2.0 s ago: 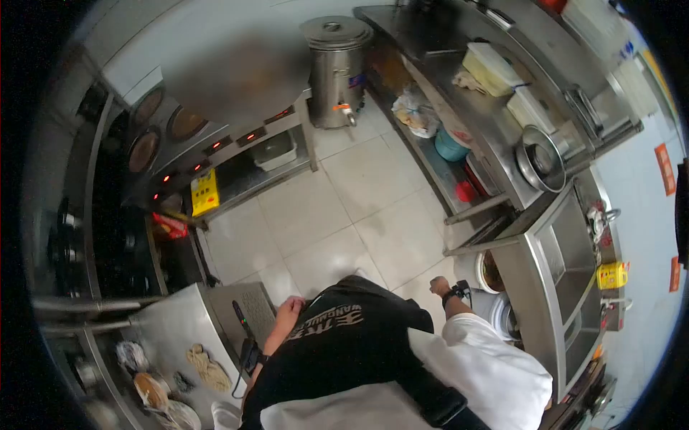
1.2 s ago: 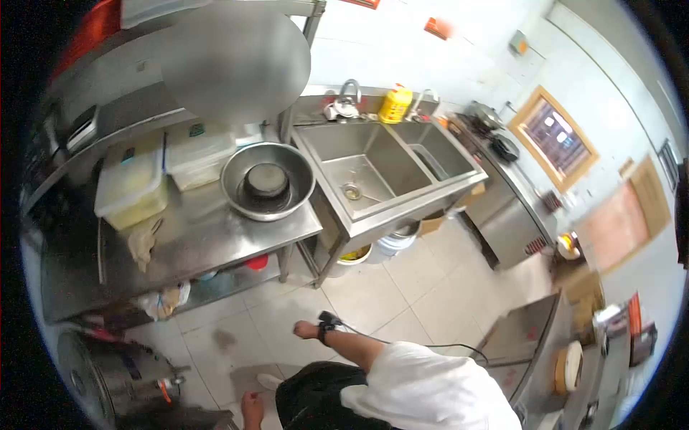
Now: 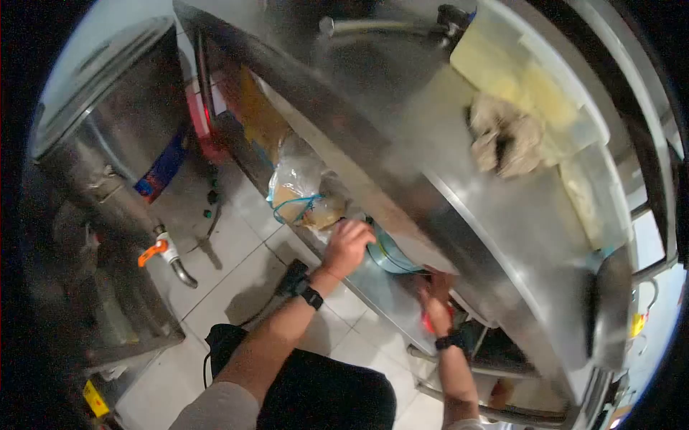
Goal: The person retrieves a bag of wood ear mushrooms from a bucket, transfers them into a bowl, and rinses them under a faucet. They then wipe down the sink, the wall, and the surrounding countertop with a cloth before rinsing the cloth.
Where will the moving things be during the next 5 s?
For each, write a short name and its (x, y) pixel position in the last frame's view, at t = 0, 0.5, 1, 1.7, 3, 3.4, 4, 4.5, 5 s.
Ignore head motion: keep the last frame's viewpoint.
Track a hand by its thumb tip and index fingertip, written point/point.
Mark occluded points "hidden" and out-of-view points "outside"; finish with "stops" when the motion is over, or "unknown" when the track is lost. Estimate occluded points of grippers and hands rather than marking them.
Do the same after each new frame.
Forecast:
white round bucket lid: hidden (418, 262) (441, 250) (454, 252) (452, 249) (458, 243) (463, 237) stops
large translucent plastic sack: (355, 183) (392, 235) (429, 241) (449, 234) (446, 236) (452, 228) (457, 219) (456, 225) (461, 223)
red plastic bag: hidden hidden (410, 231) (410, 231) (410, 231) (410, 231) (410, 231) (416, 233) (419, 243)
left hand: (365, 242)/(370, 240) (385, 258)/(399, 256) (427, 249)/(457, 254) (451, 233)/(474, 246) (440, 237)/(469, 244) (440, 233)/(476, 238) (449, 230)/(482, 231) (442, 229)/(471, 235) (443, 223)/(468, 232)
right hand: (414, 288)/(424, 271) (421, 270)/(431, 259) (450, 255)/(459, 248) (414, 229)/(418, 214) (416, 227)/(418, 215) (433, 226)/(436, 216) (433, 215)/(436, 207) (434, 216)/(437, 208) (404, 241)/(405, 234)

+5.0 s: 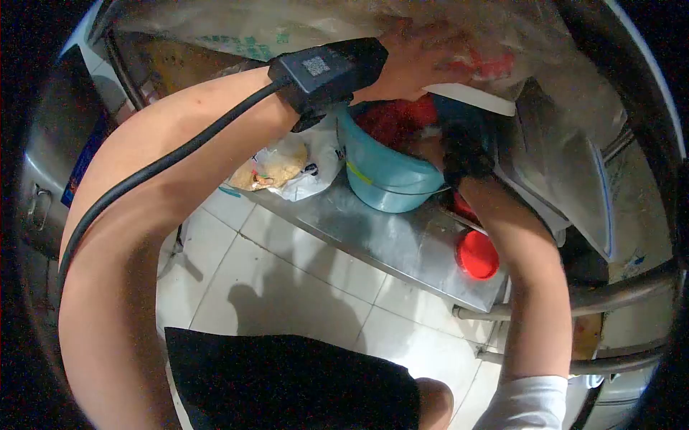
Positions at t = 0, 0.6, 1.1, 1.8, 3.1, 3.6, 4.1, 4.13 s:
blue plastic bucket: (405, 154) (403, 155) (391, 199) (392, 217) (391, 274) (364, 297) (349, 309) (349, 309)
white round bucket lid: (470, 97) (469, 99) (465, 104) (450, 136) (437, 107) (430, 148) (407, 189) (408, 190)
large translucent plastic sack: (441, 38) (430, 41) (435, 58) (419, 64) (426, 61) hidden hidden hidden
red plastic bag: (398, 121) (337, 301) stops
left hand: (426, 87)/(469, 78) (420, 88)/(464, 79) (424, 100)/(470, 89) (404, 131)/(446, 121) (416, 95)/(427, 75) (400, 135)/(418, 120) (379, 212)/(386, 189) (379, 215)/(387, 191)
right hand: (386, 149)/(386, 142) (393, 160)/(394, 152) (407, 260)/(414, 254) (411, 271)/(428, 258) (472, 335)/(468, 320) (432, 320)/(428, 317) (404, 293)/(408, 278) (390, 300)/(389, 285)

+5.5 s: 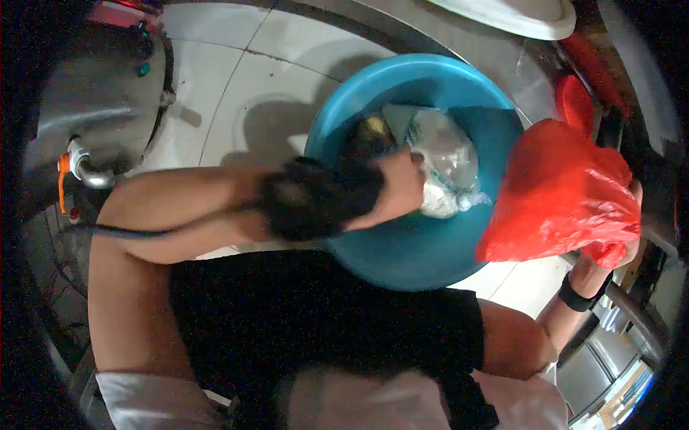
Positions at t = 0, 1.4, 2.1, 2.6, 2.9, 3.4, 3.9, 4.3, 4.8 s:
red plastic bag: (562, 196) (360, 179) stops
clear bag of wood ear mushrooms: (371, 137) (463, 83) (416, 125) (464, 39) (395, 77) (276, 75) (244, 393) (222, 384) (250, 378)
translucent plastic tub with blue handle: hidden hidden hidden hidden hidden hidden (135, 331) (135, 331) (147, 345)
left hand: (392, 197)/(393, 182) (465, 64)/(468, 25) (466, 83)/(465, 69) outside outside outside (211, 402)/(197, 377) (227, 385)/(221, 376) (247, 389)/(241, 379)
right hand: (633, 223)/(629, 180) (511, 93)/(536, 40) unknown

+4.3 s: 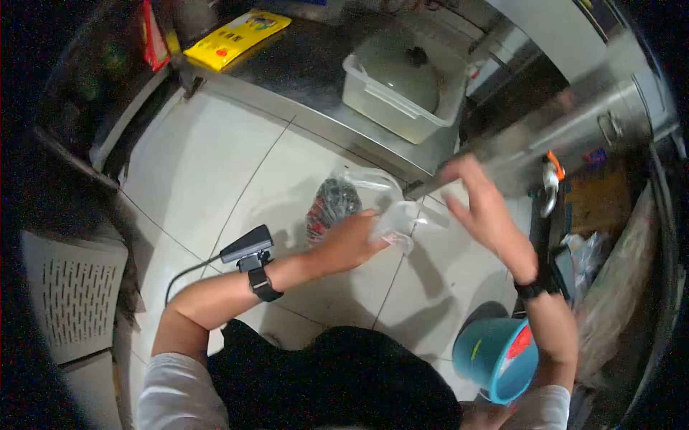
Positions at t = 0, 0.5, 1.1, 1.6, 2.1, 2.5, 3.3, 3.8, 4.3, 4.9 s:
clear bag of wood ear mushrooms: (342, 210) (305, 242) (251, 216) (235, 210) (219, 210) (229, 212) (171, 227) (154, 239) (183, 228) (191, 247)
glass pot lid with black knob: (401, 68) (401, 68) (411, 66) (268, 42) (286, 63) (252, 81) stops
translucent plastic tub with blue handle: (403, 91) (380, 92) (353, 94) (353, 94) (353, 94) (353, 94) (291, 219) (300, 210) (231, 213) (231, 213)
left hand: (389, 242)/(382, 228) (351, 260)/(357, 251) (290, 239)/(290, 222) (270, 224)/(268, 208) (233, 235)/(234, 214) (225, 234)/(230, 225) (149, 238)/(152, 220) (133, 235)/(138, 223) (147, 236)/(146, 216) (271, 297)/(285, 277)
right hand: (450, 194)/(454, 178) (400, 123)/(410, 112) (417, 54)/(429, 58) (264, 13)/outside (284, 40)/(301, 29) (339, 94)/(347, 68) (361, 287)/(344, 286) (348, 269)/(332, 262) (181, 261)/(179, 261) (205, 248)/(200, 246)

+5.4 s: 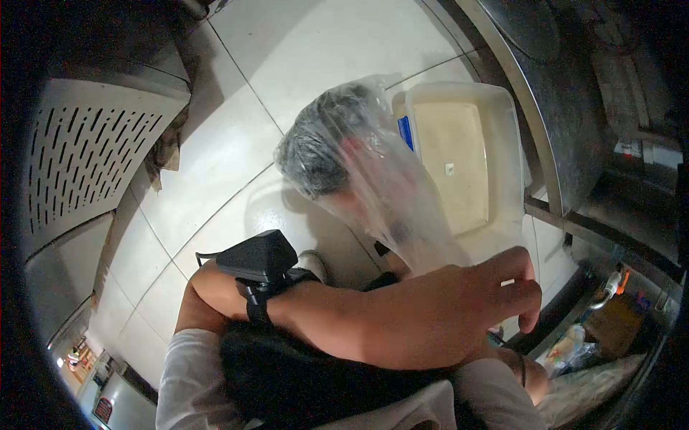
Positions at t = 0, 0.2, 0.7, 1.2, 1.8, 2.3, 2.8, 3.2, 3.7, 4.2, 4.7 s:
clear bag of wood ear mushrooms: (350, 161) (349, 168) (348, 193) (342, 174) (358, 190) (356, 186) (351, 189) (356, 188) (350, 193) (359, 183) (335, 218)
left hand: (498, 341)/(520, 318) (488, 302)/(522, 294) (327, 104)/(337, 63) (307, 112)/(319, 66) (341, 165)/(383, 118) (330, 176)/(373, 117) (306, 162)/(340, 114) (319, 177)/(353, 131) (318, 178)/(354, 134) (344, 169)/(371, 128) (487, 412)/(513, 388)
right hand: (352, 171)/(334, 150) (351, 170)/(335, 146) (337, 177)/(323, 146) (365, 180)/(342, 141) (365, 169)/(336, 153) (370, 163)/(337, 148) (365, 180)/(348, 149) (363, 172)/(342, 147) (359, 162)/(337, 143) (360, 149)/(341, 141) (353, 262)/(354, 253)

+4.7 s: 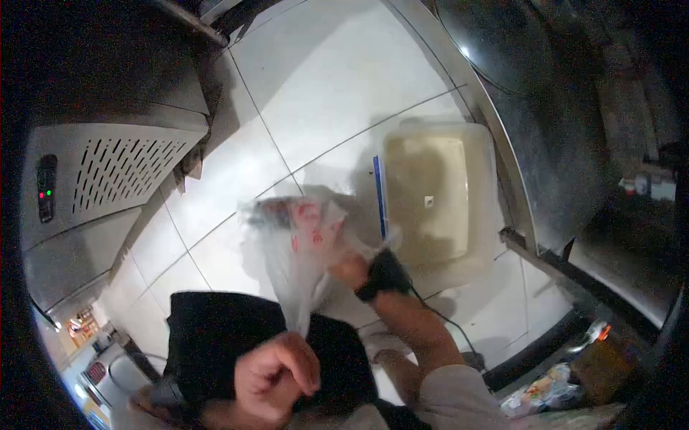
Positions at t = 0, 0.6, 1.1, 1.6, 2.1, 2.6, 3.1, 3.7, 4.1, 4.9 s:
clear bag of wood ear mushrooms: (296, 239) (316, 332) (239, 365) hidden hidden hidden hidden hidden hidden hidden
translucent plastic tub with blue handle: (436, 202) (422, 207) (605, 189) hidden hidden hidden hidden hidden hidden hidden
left hand: (310, 380)/(306, 360) (312, 427)/(321, 425) outside unknown
right hand: (328, 274)/(331, 267) (467, 273)/(472, 271) (574, 308)/(569, 310) (519, 298)/(523, 296) unknown

